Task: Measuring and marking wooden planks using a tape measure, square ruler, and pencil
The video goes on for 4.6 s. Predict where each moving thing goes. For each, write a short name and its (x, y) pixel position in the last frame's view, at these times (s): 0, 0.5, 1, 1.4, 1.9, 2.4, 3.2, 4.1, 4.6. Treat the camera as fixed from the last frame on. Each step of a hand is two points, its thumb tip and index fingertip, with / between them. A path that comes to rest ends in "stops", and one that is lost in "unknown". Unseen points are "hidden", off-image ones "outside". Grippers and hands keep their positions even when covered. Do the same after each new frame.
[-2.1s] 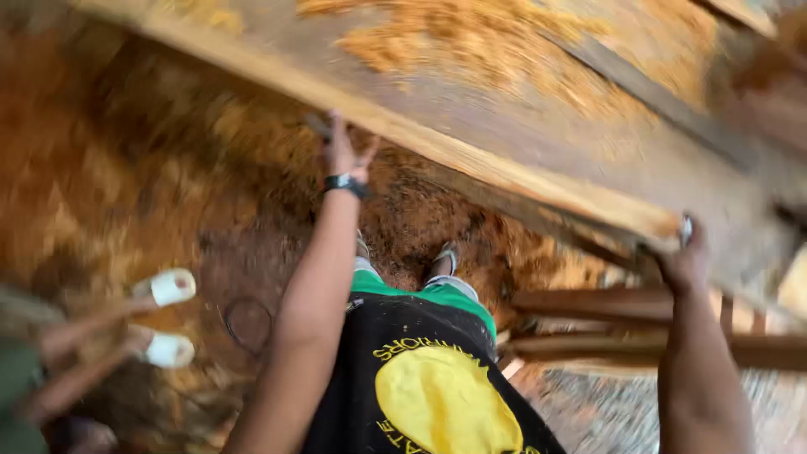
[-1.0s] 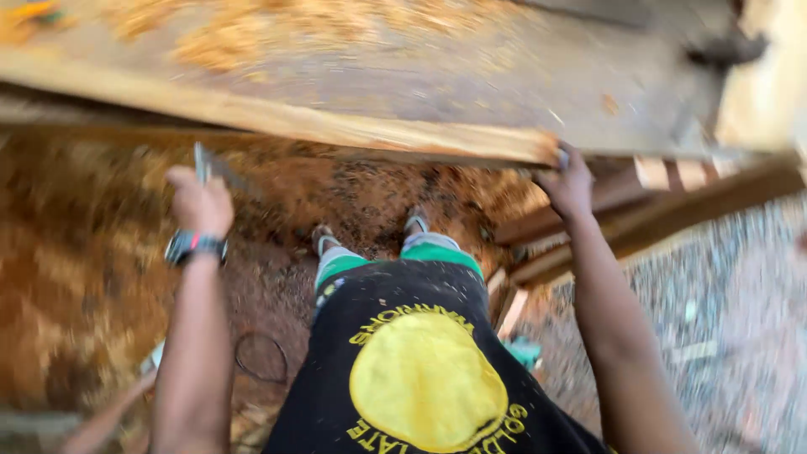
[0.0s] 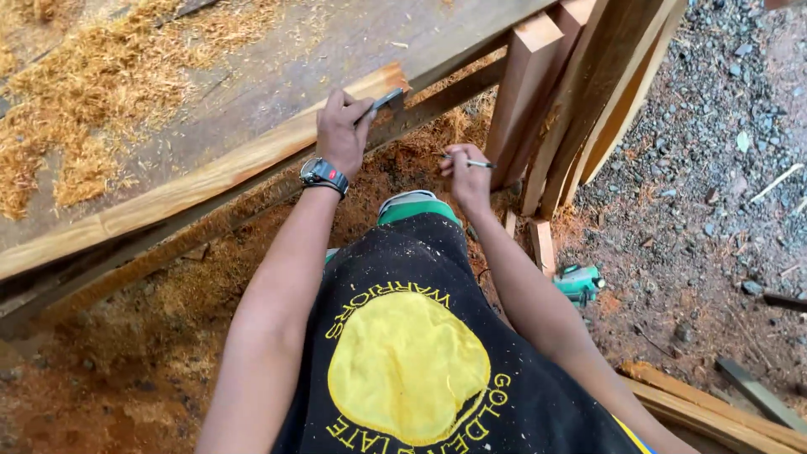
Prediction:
long wooden plank: (158, 204) (173, 202) (176, 198) (174, 199) (173, 199) (168, 201) (161, 204) stops
metal try square: (388, 101) (389, 105) (387, 105) (388, 103) (389, 102) (388, 103) (89, 164) (337, 64) (362, 43)
pen: (470, 161) (453, 142) (436, 125) (432, 124) (441, 123) (432, 122) (482, 125) (499, 157) (516, 166)
left hand: (372, 109)/(375, 106) (371, 114)/(374, 112) (369, 115)/(372, 113) (370, 113)/(373, 110) (374, 114)/(373, 106) (374, 114)/(373, 107) (94, 240)/(86, 239) (379, 148)/(383, 131) (386, 127)/(392, 100)
right hand: (453, 150)/(443, 150) (447, 130)/(435, 124) (434, 119)/(422, 107) (428, 119)/(418, 105) (445, 116)/(431, 102) (434, 114)/(422, 104) (473, 105)/(460, 97) (476, 144)/(485, 140) (518, 144)/(490, 148)

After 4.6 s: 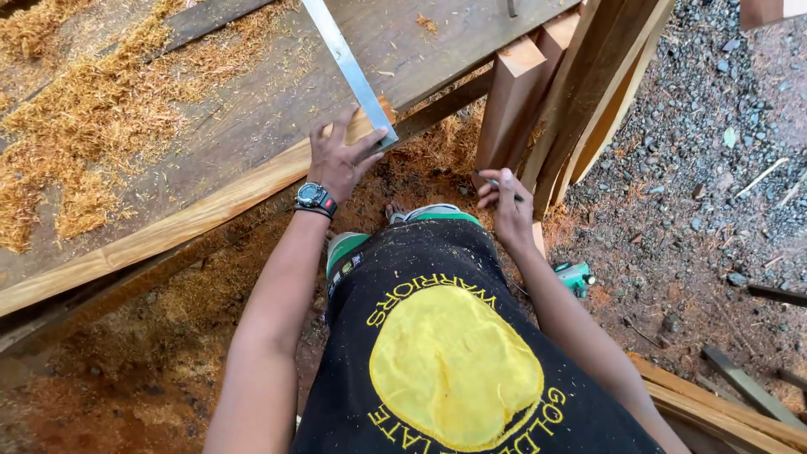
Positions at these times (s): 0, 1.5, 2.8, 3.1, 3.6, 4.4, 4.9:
long wooden plank: (170, 224) (170, 224) (97, 269) (101, 271) (76, 233) (1, 199) outside
metal try square: (353, 73) (352, 81) outside (114, 436) outside outside outside
pen: (504, 190) (411, 110) (174, 180) (168, 197) (136, 153) (88, 150) outside
left hand: (379, 152)/(384, 127) (378, 155)/(383, 132) (13, 453)/(43, 446) (115, 417)/(135, 417) (75, 439)/(92, 435) outside outside
right hand: (506, 171)/(480, 172) (403, 103)/(394, 110) (196, 249)/(166, 212) (200, 250)/(171, 222) (175, 215)/(150, 184) (118, 193)/(126, 186) outside

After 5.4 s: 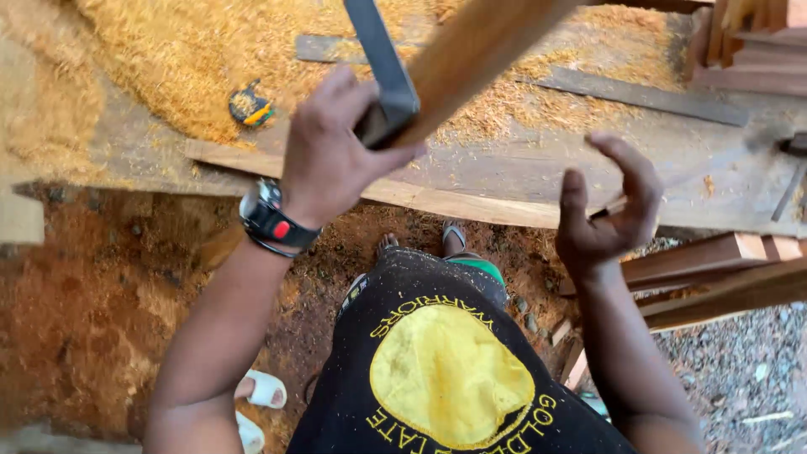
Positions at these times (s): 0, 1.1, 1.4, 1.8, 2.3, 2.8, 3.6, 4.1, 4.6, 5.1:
long wooden plank: (460, 63) (352, 180) (383, 185) (395, 188) (381, 178) stops
metal try square: (382, 63) (434, 141) (510, 168) (577, 194) (588, 201) (585, 208) stops
pen: (612, 208) (511, 219) (646, 234) (659, 215) (659, 277) (659, 340) (660, 331) (653, 268) (653, 255) (630, 247)
left hand: (424, 153)/(394, 108) (423, 212)/(429, 185) (482, 235)/(496, 220) (552, 254)/(565, 244) (556, 244)/(585, 230) stops
right hand: (581, 170)/(611, 148) (475, 238)/(489, 210) (601, 253)/(621, 223) (624, 238)/(632, 223) (681, 318)/(653, 301) (679, 340)/(646, 326) (680, 328)/(644, 315) (651, 268)/(645, 256) (653, 253)/(648, 244) (629, 247)/(623, 239)

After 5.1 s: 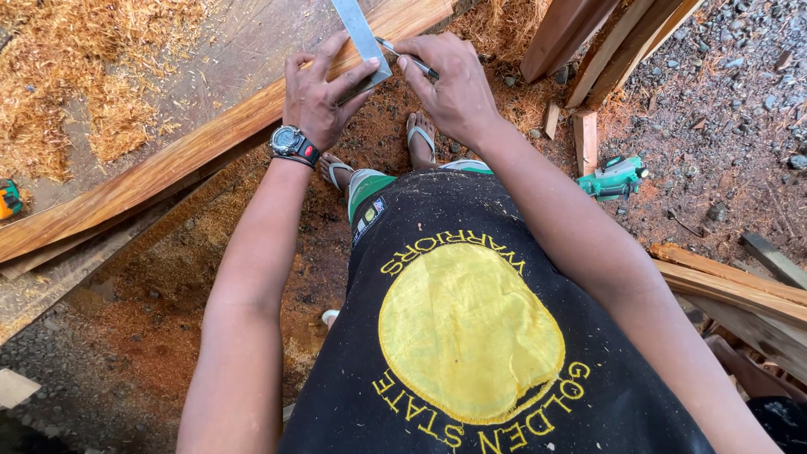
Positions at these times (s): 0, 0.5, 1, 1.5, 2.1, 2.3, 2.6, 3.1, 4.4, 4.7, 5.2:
metal try square: (359, 32) (357, 27) (379, 20) outside outside outside outside outside outside stops
pen: (406, 58) (407, 46) (481, 64) (534, 59) (483, 13) (475, 20) (470, 34) (522, 41) (536, 29) (523, 16) (493, 4)
left hand: (369, 91)/(375, 62) (370, 91)/(375, 61) (390, 85)/(394, 52) (419, 68)/(424, 35) (418, 63)/(428, 36) (417, 64)/(428, 34) (416, 65)/(427, 35) (429, 62)/(437, 29) (434, 57)/(444, 23) stops
right hand: (401, 62)/(393, 52) (399, 49)/(395, 42) (477, 58)/(466, 62) (530, 52)/(518, 51) (477, 13)/(470, 2) (470, 19)/(463, 8) (467, 30)/(458, 31) (521, 36)/(508, 42) (532, 20)/(520, 25) (519, 9)/(509, 5) (487, 2)/(480, 5)

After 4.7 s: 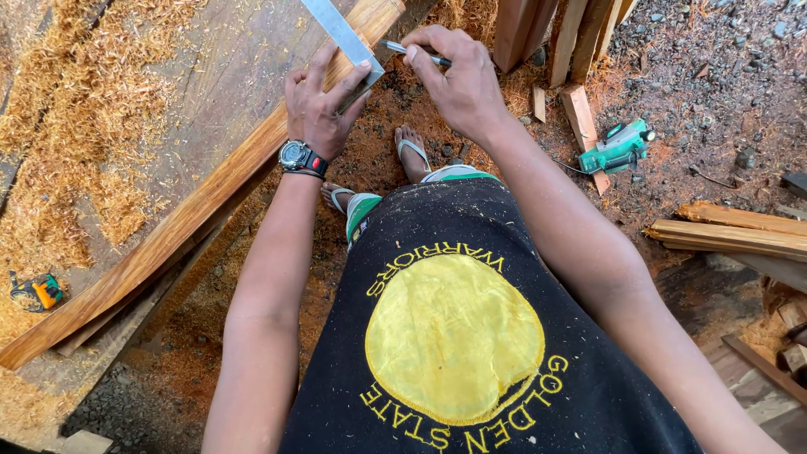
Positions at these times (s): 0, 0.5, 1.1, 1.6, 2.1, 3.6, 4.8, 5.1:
metal try square: (342, 32) (341, 31) (337, 35) (330, 42) (333, 41) (125, 249) (153, 212) (155, 206)
pen: (416, 53) (388, 47) (422, 68) (415, 69) (412, 67) (295, 110) (231, 256) (229, 271)
left hand: (368, 93)/(366, 64) (366, 94)/(368, 65) (365, 96)/(363, 69) (359, 105)/(355, 75) (362, 103)/(358, 72) (167, 301)/(167, 297) (203, 250)/(186, 241) (205, 247)/(194, 235)
right hand: (409, 50)/(403, 46) (380, 48)/(379, 50) (413, 66)/(409, 67) (407, 66)/(404, 62) (406, 66)/(402, 59) (297, 129)/(287, 126) (226, 264)/(236, 242) (209, 274)/(221, 258)

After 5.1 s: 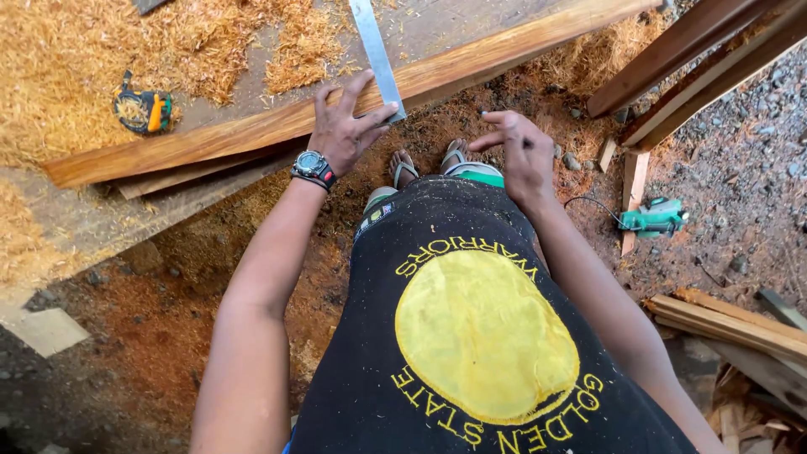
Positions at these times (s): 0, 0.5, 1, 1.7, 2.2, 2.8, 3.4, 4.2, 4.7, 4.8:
metal try square: (377, 57) (379, 57) (374, 56) (375, 54) (369, 45) (328, 61) (353, 55) (331, 63) stops
pen: (504, 129) (477, 117) (444, 107) (428, 109) (437, 104) (392, 39) (323, 83) (318, 99) (316, 107) (315, 106)
left hand: (387, 126)/(398, 104) (388, 127)/(398, 104) (381, 126)/(394, 105) (384, 125)/(396, 107) (376, 121)/(383, 102) (382, 129)/(396, 129) (394, 109)/(411, 98) (372, 116)/(385, 106) (375, 121)/(387, 112) (376, 124)/(388, 115)
right hand: (507, 117)/(478, 120) (470, 109)/(455, 103) (437, 106)/(426, 90) (417, 112)/(408, 98) (428, 105)/(421, 99) (375, 64)/(370, 51) (315, 104)/(327, 102) (313, 123)/(325, 116) (311, 129)/(324, 124) (311, 128)/(323, 123)

